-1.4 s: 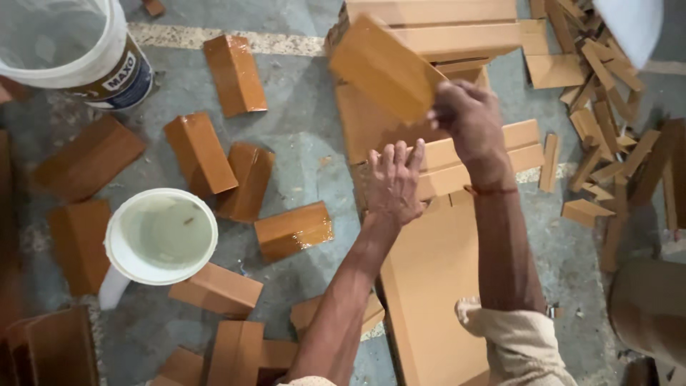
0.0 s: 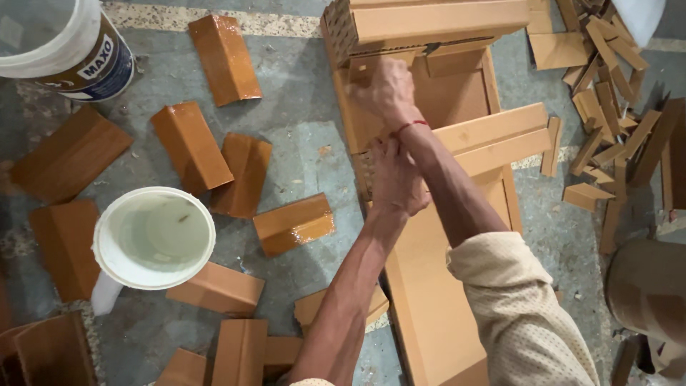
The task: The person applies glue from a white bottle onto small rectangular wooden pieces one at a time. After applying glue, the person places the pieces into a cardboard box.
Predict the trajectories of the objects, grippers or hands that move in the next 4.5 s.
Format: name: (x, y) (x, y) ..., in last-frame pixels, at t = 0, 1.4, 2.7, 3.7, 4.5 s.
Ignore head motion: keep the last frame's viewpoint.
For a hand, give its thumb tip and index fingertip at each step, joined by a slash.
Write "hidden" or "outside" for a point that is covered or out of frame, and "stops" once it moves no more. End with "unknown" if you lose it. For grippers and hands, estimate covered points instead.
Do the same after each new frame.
right hand: (353, 89)/(371, 77) (373, 102)/(366, 92) (363, 111)/(358, 100) (353, 117)/(351, 116) (370, 104)/(374, 105)

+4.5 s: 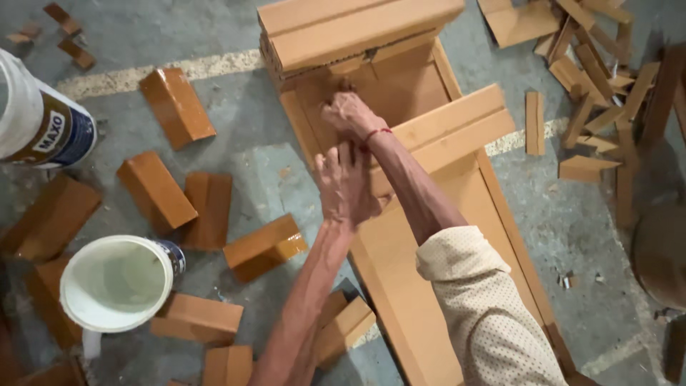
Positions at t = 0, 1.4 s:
glue-coated brown cardboard angle piece: (328, 107) (314, 104)
left hand: (386, 191)/(360, 145) (382, 190)/(353, 159)
right hand: (326, 112)/(331, 111) (300, 86)/(314, 87)

